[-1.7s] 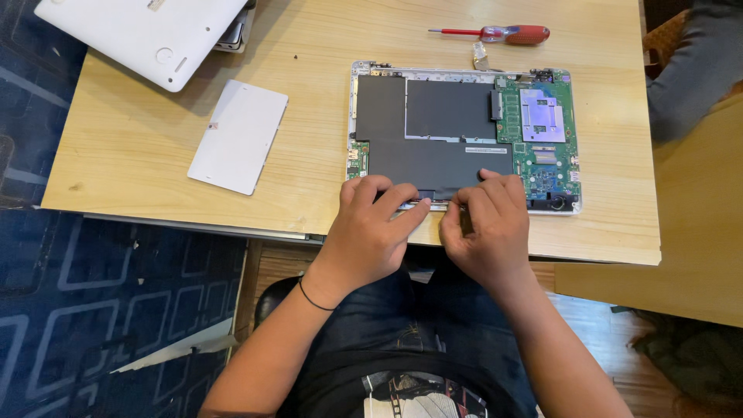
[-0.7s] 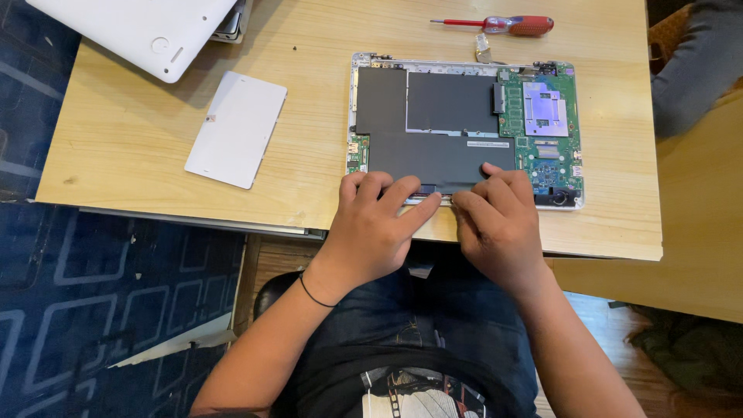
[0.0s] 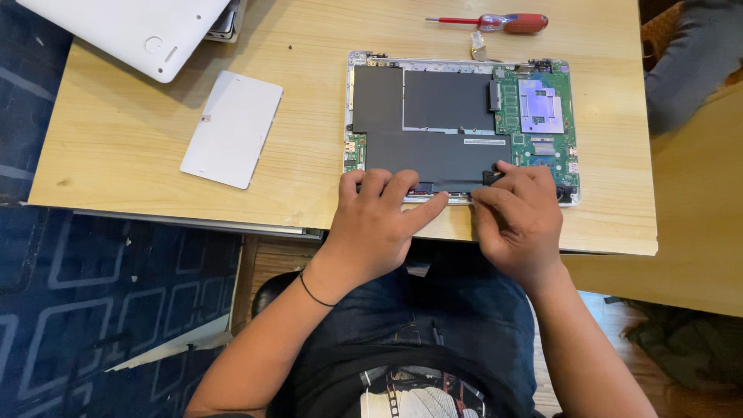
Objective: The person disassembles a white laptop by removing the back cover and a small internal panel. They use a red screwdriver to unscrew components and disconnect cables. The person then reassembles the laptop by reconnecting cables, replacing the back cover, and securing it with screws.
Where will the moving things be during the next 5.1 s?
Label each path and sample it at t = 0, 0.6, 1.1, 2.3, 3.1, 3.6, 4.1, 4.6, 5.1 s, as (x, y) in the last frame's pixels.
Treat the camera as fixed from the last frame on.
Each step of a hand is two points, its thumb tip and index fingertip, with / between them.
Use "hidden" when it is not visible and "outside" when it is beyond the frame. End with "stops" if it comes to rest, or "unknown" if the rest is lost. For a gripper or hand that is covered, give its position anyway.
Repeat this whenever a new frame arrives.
left hand: (404, 213)/(443, 198) (409, 216)/(451, 197) (416, 207)/(458, 195) (423, 206)/(459, 201) (423, 207)/(458, 195) (436, 204)/(482, 197) (440, 209)/(485, 199) (441, 212)/(490, 197) (451, 208)/(498, 196)
right hand: (472, 193)/(471, 198) (475, 195)/(470, 201) (475, 194)/(472, 202) (478, 187)/(471, 194) (491, 195)/(487, 199) (508, 195)/(498, 204) (512, 193)/(509, 192) (513, 194)/(510, 198) (520, 195)/(512, 201)

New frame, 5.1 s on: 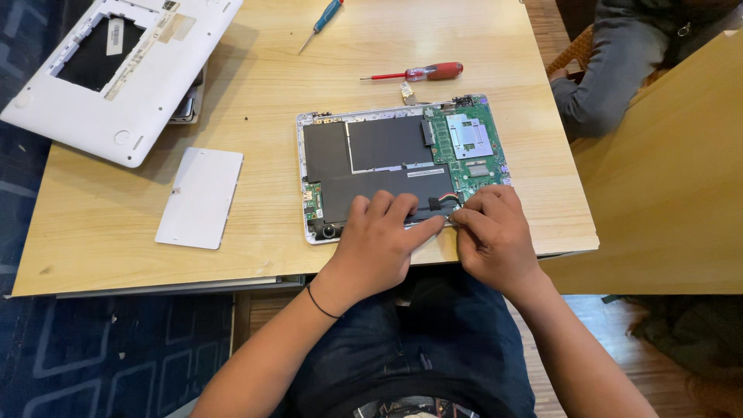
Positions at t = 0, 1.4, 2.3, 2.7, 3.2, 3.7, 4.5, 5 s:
left hand: (404, 237)/(441, 219) (415, 235)/(438, 224) (411, 226)/(435, 222) (423, 226)/(439, 222) stops

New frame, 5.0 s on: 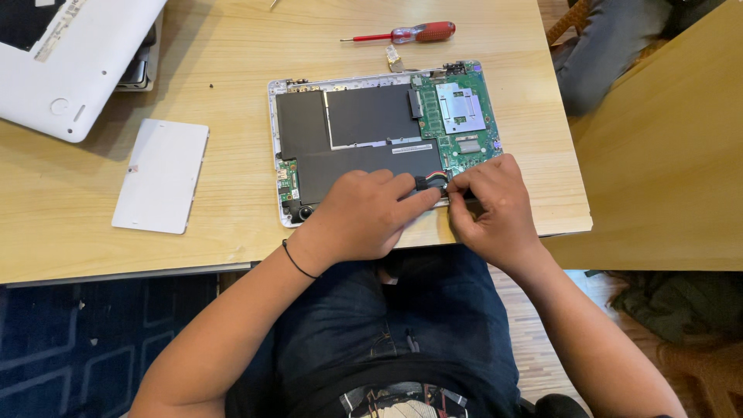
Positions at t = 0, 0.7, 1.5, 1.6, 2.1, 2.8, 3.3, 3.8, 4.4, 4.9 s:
left hand: (408, 212)/(438, 194) (415, 211)/(432, 201) (413, 210)/(433, 202) (409, 210)/(426, 203) (408, 214)/(427, 202) (408, 215)/(424, 206) (409, 214)/(430, 200) (413, 212)/(428, 205) (413, 213)/(438, 199) (413, 216)/(437, 201)
right hand: (452, 190)/(451, 192) (455, 198)/(451, 200) (458, 213)/(450, 213) (459, 217)/(450, 213) (468, 218)/(451, 205) (453, 200)/(454, 203) (453, 197)/(456, 197) (453, 193)/(456, 195) (454, 210)/(449, 210) (473, 221)/(457, 201)

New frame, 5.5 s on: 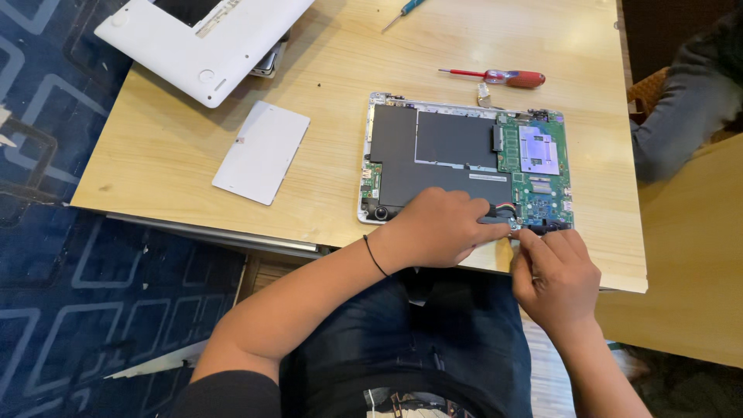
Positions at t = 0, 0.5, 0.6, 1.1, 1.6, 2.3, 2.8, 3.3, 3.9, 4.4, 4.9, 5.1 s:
white laptop body: (467, 166) (467, 166) (467, 166) (467, 166) (467, 166) (467, 166) (464, 170) (465, 196) (488, 207) (486, 207) (477, 193) (483, 160)
white laptop back cover: (209, 23) (208, 5) (223, 5) (237, 6) (467, 167) (466, 167) (466, 167) (466, 193) (493, 203) (490, 203) (481, 192) (488, 161)
left hand: (477, 238)/(506, 231) (282, 44)/outside (266, 32)/outside (278, 60)/(266, 8) (433, 239)/(467, 190) (443, 241)/(473, 197) (448, 239)/(480, 192) (440, 286)/(486, 217) (431, 230)/(441, 230) (430, 228)/(438, 220) (415, 259)/(415, 166) (392, 119)/(380, 79)
right hand: (528, 245)/(515, 235) (531, 240)/(515, 239) (528, 241)/(517, 243) (522, 245)/(516, 245) (561, 205)/(566, 175) (548, 221)/(547, 198) (539, 223)/(542, 200) (493, 269)/(502, 237) (562, 266)/(541, 238) (629, 243)/(605, 215) (577, 184)/(580, 154) (599, 166)/(614, 127)

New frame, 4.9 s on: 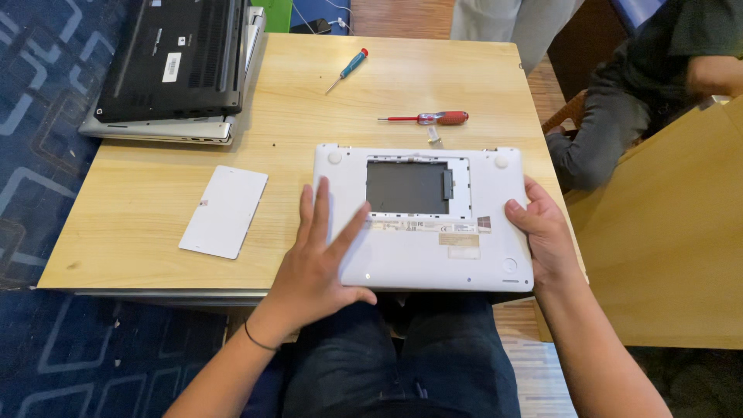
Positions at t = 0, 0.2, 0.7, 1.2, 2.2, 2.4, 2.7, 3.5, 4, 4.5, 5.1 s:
white laptop body: (420, 218) (421, 189) (432, 147) (416, 142) (431, 152) (438, 152) (433, 151) (434, 207) (425, 205) (415, 202) (426, 205)
white laptop back cover: (420, 217) (421, 189) (432, 153) (417, 151) (431, 159) (439, 158) (433, 155) (434, 207) (426, 205) (418, 202) (427, 205)
left hand: (374, 287)/(357, 203) (333, 166)/(320, 134) (339, 130)/(337, 119) (327, 120)/(334, 120) (365, 158)/(360, 132) (367, 160)/(362, 133) (367, 165)/(365, 140) (361, 155)/(363, 148) (360, 164)/(360, 151) (360, 180)/(363, 159) (395, 231)/(392, 192)
right hand: (503, 198)/(503, 173) (514, 181)/(521, 147) (562, 105)/(545, 112) (553, 115)/(563, 94) (411, 101)/(430, 105) (407, 83)/(446, 106) (405, 68)/(439, 98) (402, 136)/(418, 148) (399, 218)/(401, 194) (388, 227)/(386, 196) (408, 217)/(408, 202)

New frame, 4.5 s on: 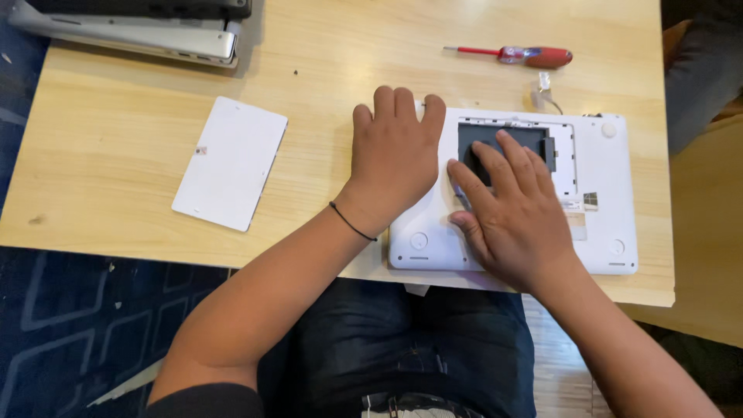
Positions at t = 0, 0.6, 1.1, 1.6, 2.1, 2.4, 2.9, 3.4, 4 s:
white laptop body: (511, 190) (522, 195) (529, 213) (586, 254) (535, 235) (520, 228) (509, 222) (495, 179) (497, 185)
white laptop back cover: (511, 189) (523, 194) (530, 212) (592, 251) (538, 234) (522, 228) (511, 222) (497, 178) (499, 185)
left hand: (417, 134)/(426, 104) (463, 217)/(464, 161) (445, 296)/(469, 205) (470, 274)/(490, 259) (448, 285)/(466, 276) (435, 285)/(451, 277) (411, 297)/(414, 232) (407, 233)/(413, 167) (410, 216)/(413, 156)
right hand: (453, 209)/(452, 163) (477, 195)/(476, 171) (461, 292)/(481, 235) (533, 291)/(512, 260) (560, 294)/(578, 240) (586, 196)/(602, 146) (570, 143)/(572, 127) (564, 103)/(566, 99) (591, 77)/(587, 64)

